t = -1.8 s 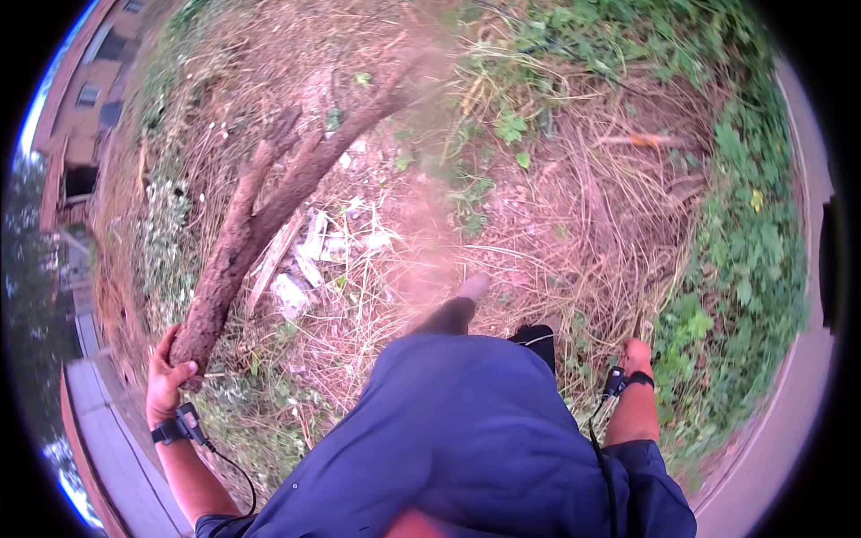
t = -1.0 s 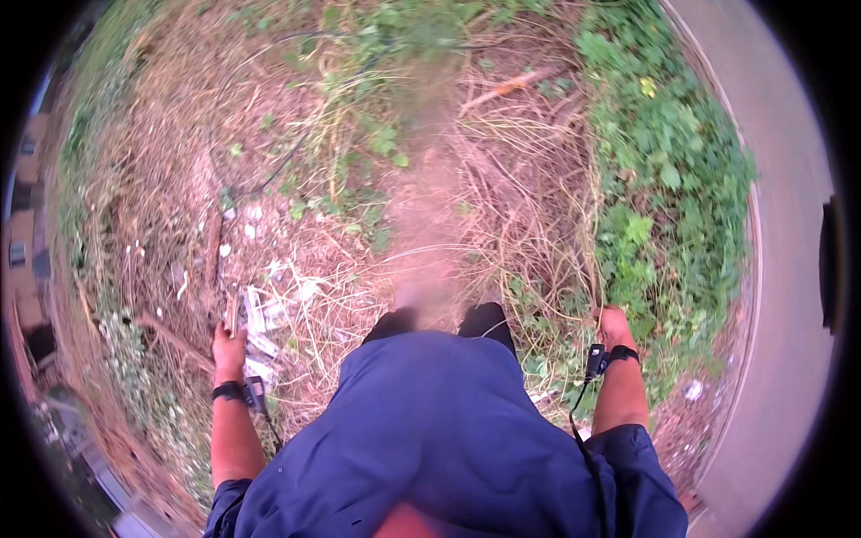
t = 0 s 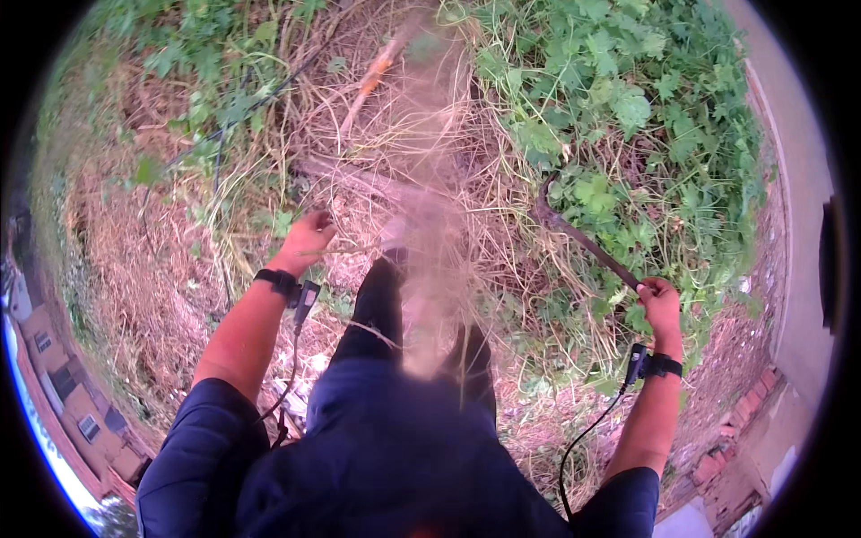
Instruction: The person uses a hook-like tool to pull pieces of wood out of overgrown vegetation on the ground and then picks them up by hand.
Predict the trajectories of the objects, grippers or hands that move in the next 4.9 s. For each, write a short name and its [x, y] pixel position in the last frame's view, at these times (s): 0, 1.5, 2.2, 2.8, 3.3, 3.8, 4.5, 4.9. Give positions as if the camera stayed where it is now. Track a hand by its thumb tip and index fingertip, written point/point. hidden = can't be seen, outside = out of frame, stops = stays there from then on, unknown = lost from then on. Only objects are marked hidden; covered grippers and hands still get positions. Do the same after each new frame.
long-handled hooked sickle: [589, 246] [563, 237] [561, 236] [598, 351] [547, 340] [487, 337] [529, 345] [518, 347]
long weathered log: hidden [451, 93] [382, 159] [376, 294] [269, 402] [292, 419] [246, 413] [216, 433]
left hand: [335, 230]/[325, 217] [459, 121]/[444, 121] [358, 303]/[332, 277] [374, 394]/[352, 365] [253, 487]/[230, 465] [262, 479]/[240, 459] [189, 421]/[159, 405] [159, 497]/[153, 483]
right hand: [642, 289]/[644, 285] [607, 286]/[610, 281] [594, 279]/[599, 274] [619, 403]/[614, 400] [580, 381]/[573, 391] [523, 364]/[521, 370] [560, 393]/[556, 391] [552, 386]/[550, 391]

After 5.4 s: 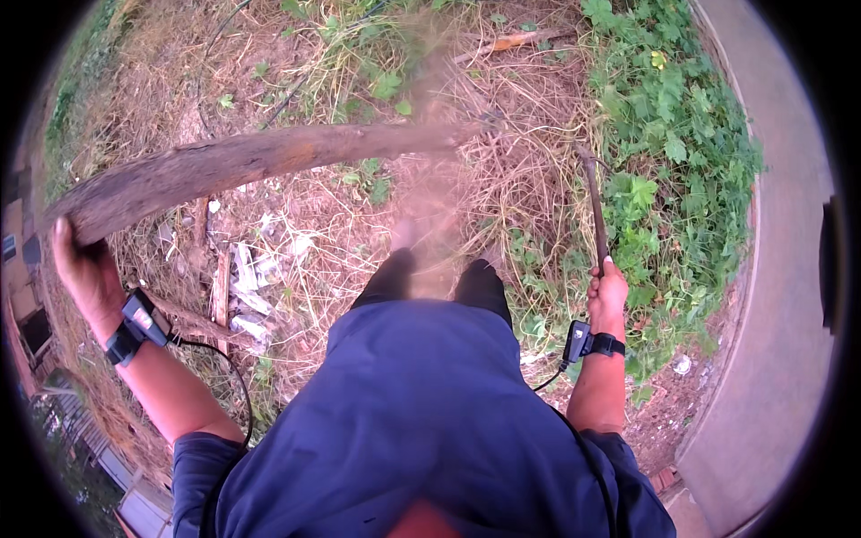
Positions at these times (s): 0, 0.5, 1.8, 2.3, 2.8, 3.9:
long-handled hooked sickle: [596, 211] [557, 181] [519, 154] [483, 147] hidden [501, 200]
long weathered log: [262, 155] [308, 145] [292, 182] [308, 195] [311, 211] [308, 164]
tangled black wire: hidden hidden hidden [433, 129] [431, 127] [454, 152]
left hand: [61, 222]/[68, 205] [240, 151]/[202, 125] [234, 221]/[204, 199] [195, 250]/[179, 231] [168, 270]/[161, 253] [197, 186]/[198, 175]
right hand: [610, 258]/[603, 264] [587, 237]/[583, 237] [518, 84]/[519, 81] [457, 117]/[463, 115] [443, 146]/[449, 147] [484, 193]/[482, 188]

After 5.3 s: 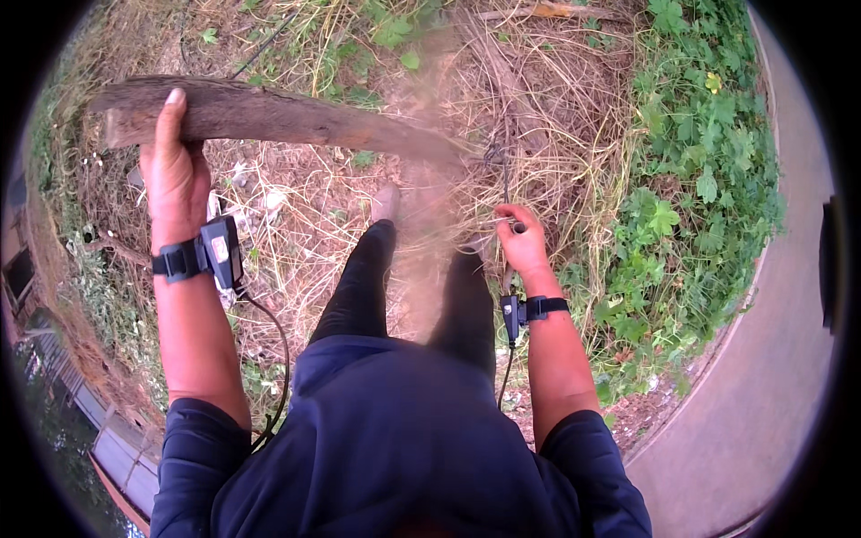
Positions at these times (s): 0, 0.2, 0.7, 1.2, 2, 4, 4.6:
long-handled hooked sickle: [513, 256] [505, 234] [521, 228] [549, 224] [557, 227] [434, 244] [441, 222]
long weathered log: [289, 118] [265, 106] [383, 67] [318, 93] [523, 90] [415, 89] [415, 89]
tangled black wire: [496, 156] [500, 130] [508, 139] [542, 145] [563, 137] [501, 207] [493, 220]
left hand: [172, 96]/[171, 90] [120, 106]/[134, 88] [340, 8]/outside [396, 140]/[374, 15] [657, 57]/outside [427, 274]/[428, 282] [406, 245]/[407, 244]
right hand: [501, 222]/[498, 208] [498, 196]/[496, 182] [526, 183]/[522, 170] [565, 174]/[561, 162] [583, 171]/[587, 150] [515, 227]/[523, 215] [500, 251]/[503, 239]

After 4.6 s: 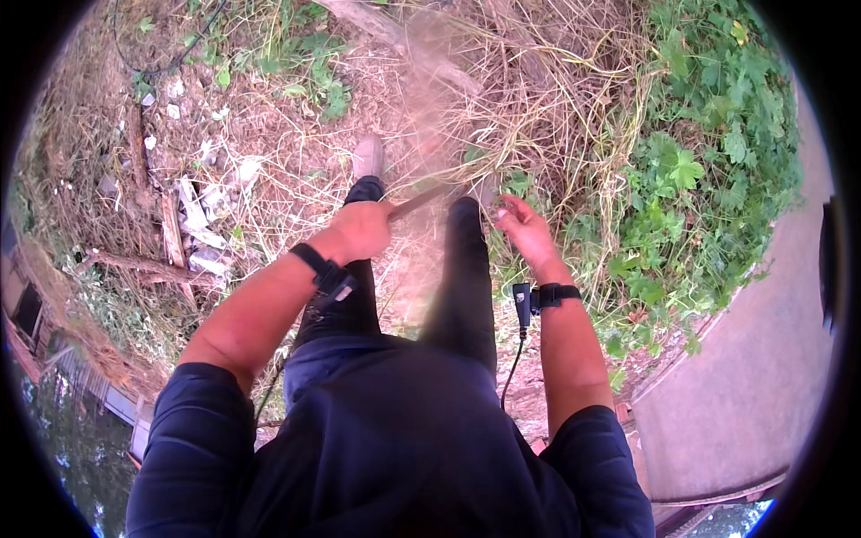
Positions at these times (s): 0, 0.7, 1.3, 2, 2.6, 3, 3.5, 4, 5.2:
long-handled hooked sickle: [424, 199] [319, 188] [305, 196] [224, 174] [279, 149] stops
tangled black wire: [491, 182] [500, 166] [473, 90] outside outside outside [444, 52] [457, 110] [467, 124]
left hand: [386, 227]/[388, 222] [241, 219]/[252, 207] [241, 213]/[249, 203] [164, 232]/[170, 226] [262, 197]/[253, 186] [270, 206]/[266, 194] [306, 153]/[305, 147] [442, 119]/[434, 115] [455, 125]/[457, 134]
right hand: [501, 214]/[505, 197] [518, 174]/[521, 162] [493, 102]/[497, 89] [451, 24]/outside [474, 158]/[476, 152] outside [471, 98]/[469, 84] [469, 185]/[460, 166] [538, 132]/[534, 126]

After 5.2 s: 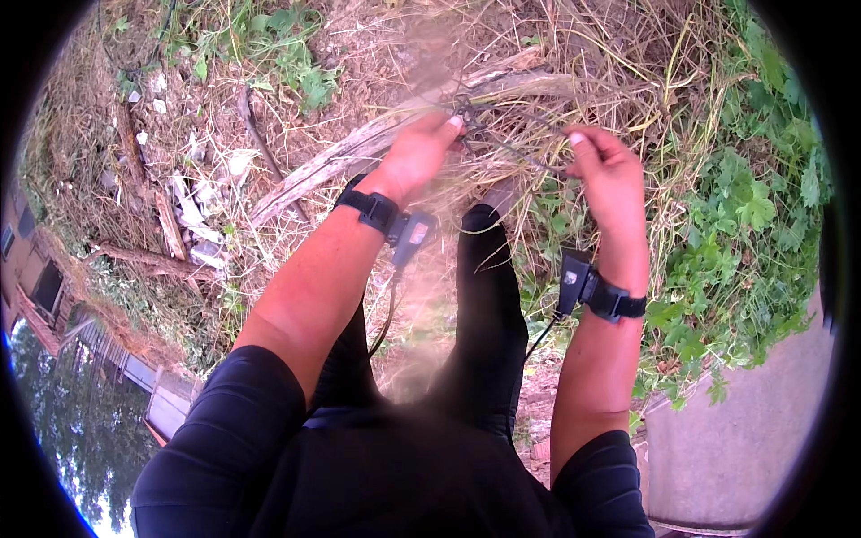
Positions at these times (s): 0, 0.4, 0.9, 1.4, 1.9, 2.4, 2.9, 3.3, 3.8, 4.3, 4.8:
tangled black wire: [474, 121] [469, 116] [470, 120] [480, 121] [486, 124] [477, 135] [452, 132] [409, 131] [396, 133] [387, 127] [183, 101]
left hand: [458, 122]/[463, 134] [462, 124]/[461, 124] [455, 118]/[456, 119] [436, 134]/[438, 134] [461, 147]/[459, 146] [448, 125]/[454, 125] [425, 139]/[414, 132] [337, 187]/[324, 189] [316, 161]/[304, 161] [342, 138]/[329, 138] [148, 158]/[141, 166]
right hand: [583, 140]/[578, 130] [478, 137]/[481, 120] [487, 129]/[488, 134] [541, 158]/[536, 157] [523, 169]/[521, 170] [481, 204]/[478, 193] [472, 204]/[480, 175] [502, 98]/[504, 86] [502, 132]/[513, 123] [501, 125]/[511, 125] [504, 132]/[516, 123]

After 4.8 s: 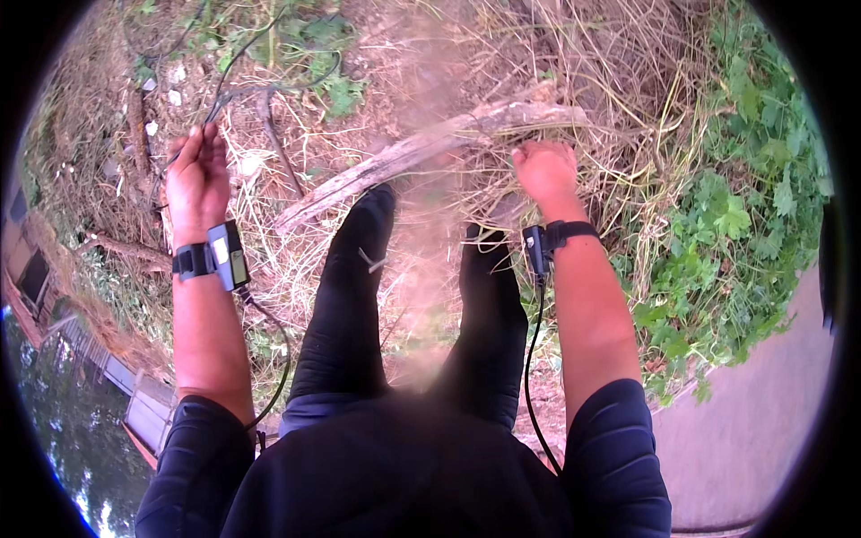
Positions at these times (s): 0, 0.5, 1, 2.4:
tangled black wire: [235, 87] [151, 245] hidden hidden
left hand: [194, 136]/[185, 143] [157, 249]/[154, 249] [145, 480]/[149, 478] [241, 340]/[229, 313]
right hand: [520, 152]/[529, 145] [536, 154]/[543, 127] unknown

